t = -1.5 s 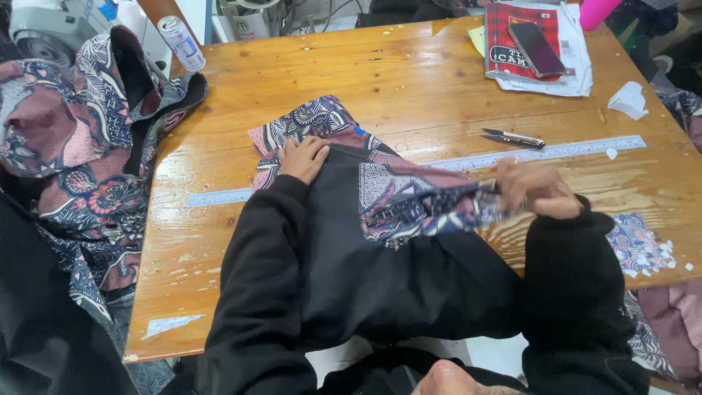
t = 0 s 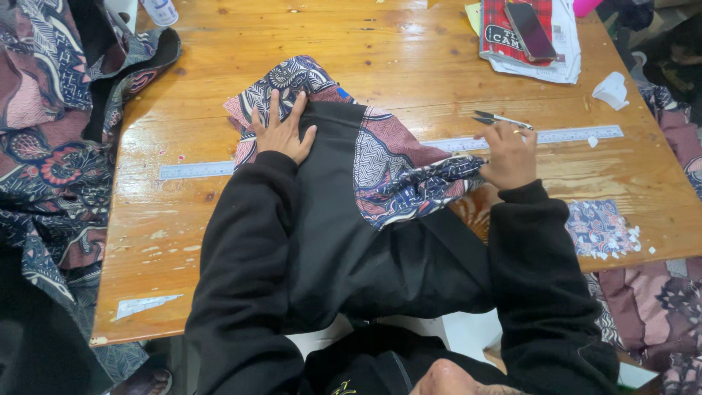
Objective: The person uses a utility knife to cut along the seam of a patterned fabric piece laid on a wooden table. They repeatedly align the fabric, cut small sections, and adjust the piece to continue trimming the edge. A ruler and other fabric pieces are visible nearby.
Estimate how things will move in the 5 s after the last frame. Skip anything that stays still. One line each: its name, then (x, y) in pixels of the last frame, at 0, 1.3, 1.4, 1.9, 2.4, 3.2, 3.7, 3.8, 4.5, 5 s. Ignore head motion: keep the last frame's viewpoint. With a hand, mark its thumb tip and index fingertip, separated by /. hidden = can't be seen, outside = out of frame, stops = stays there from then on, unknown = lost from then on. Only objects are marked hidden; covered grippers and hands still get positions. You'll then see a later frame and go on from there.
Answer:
batik patterned shirt with black lining: (349, 208) (344, 203) (342, 204) (343, 201) stops
thread snips with black blades: (502, 120) (502, 120) (502, 120) (498, 132) (517, 118) (426, 180) (425, 178) (425, 178) (425, 179) (436, 186)
left hand: (314, 128)/(302, 95) (416, 190)/(407, 180) (406, 174)/(394, 168) (407, 183)/(397, 174) (412, 192)/(402, 180) (410, 199)/(403, 185) (409, 201)/(401, 187) (409, 200)/(401, 186) (409, 199)/(401, 187) (405, 196)/(396, 186)
right hand: (489, 156)/(485, 145) (438, 200)/(437, 179) (445, 179)/(449, 167) (490, 140)/(495, 120) (509, 118)/(511, 114) (427, 187)/(414, 175) (430, 188)/(414, 177) (428, 189)/(414, 177) (423, 191)/(414, 177) (424, 194)/(422, 168)

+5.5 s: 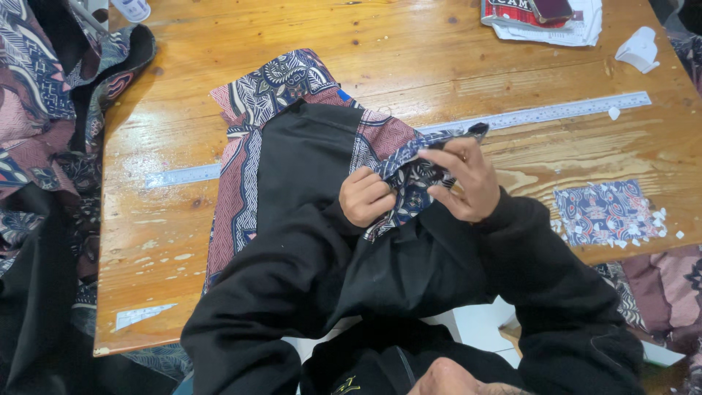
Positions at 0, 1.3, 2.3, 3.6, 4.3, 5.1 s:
batik patterned shirt with black lining: (332, 194) (331, 198) (346, 211) (306, 213) (321, 253) outside
left hand: (396, 200)/(392, 196) (395, 203)/(384, 198) (320, 193)/(326, 176) (274, 242)/(256, 223) (222, 289)/(178, 285) (605, 341)/(604, 321)
right hand: (427, 188)/(428, 159) (412, 201)/(411, 184) (493, 114)/(513, 100) (340, 186)/(343, 142) (383, 272)/(371, 210) outside

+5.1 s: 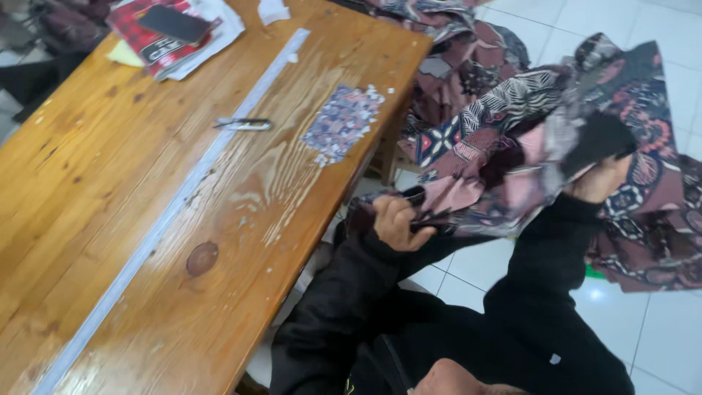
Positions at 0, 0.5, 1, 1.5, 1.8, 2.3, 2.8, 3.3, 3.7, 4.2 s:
batik patterned shirt with black lining: (510, 170) (460, 213) (433, 228) (452, 244) (432, 222) (461, 222) (452, 263) (428, 258) (492, 239) (343, 231)
left hand: (434, 227)/(417, 216) (442, 230)/(435, 197) (431, 245)/(445, 226) (422, 266)/(439, 242) (366, 224)/(367, 221) (452, 248)/(456, 237) (492, 294)/(490, 311) (370, 232)/(369, 238) (451, 231)/(469, 255) (194, 364)/(184, 316)
right hand: (597, 131)/(597, 122) (425, 185)/(424, 179) (449, 255)/(440, 263) (444, 203)/(441, 200) (531, 161)/(541, 152) (450, 230)/(445, 233) (449, 224)/(448, 225) (481, 207)/(481, 204) (455, 270)/(452, 259) (288, 165)/(271, 143)

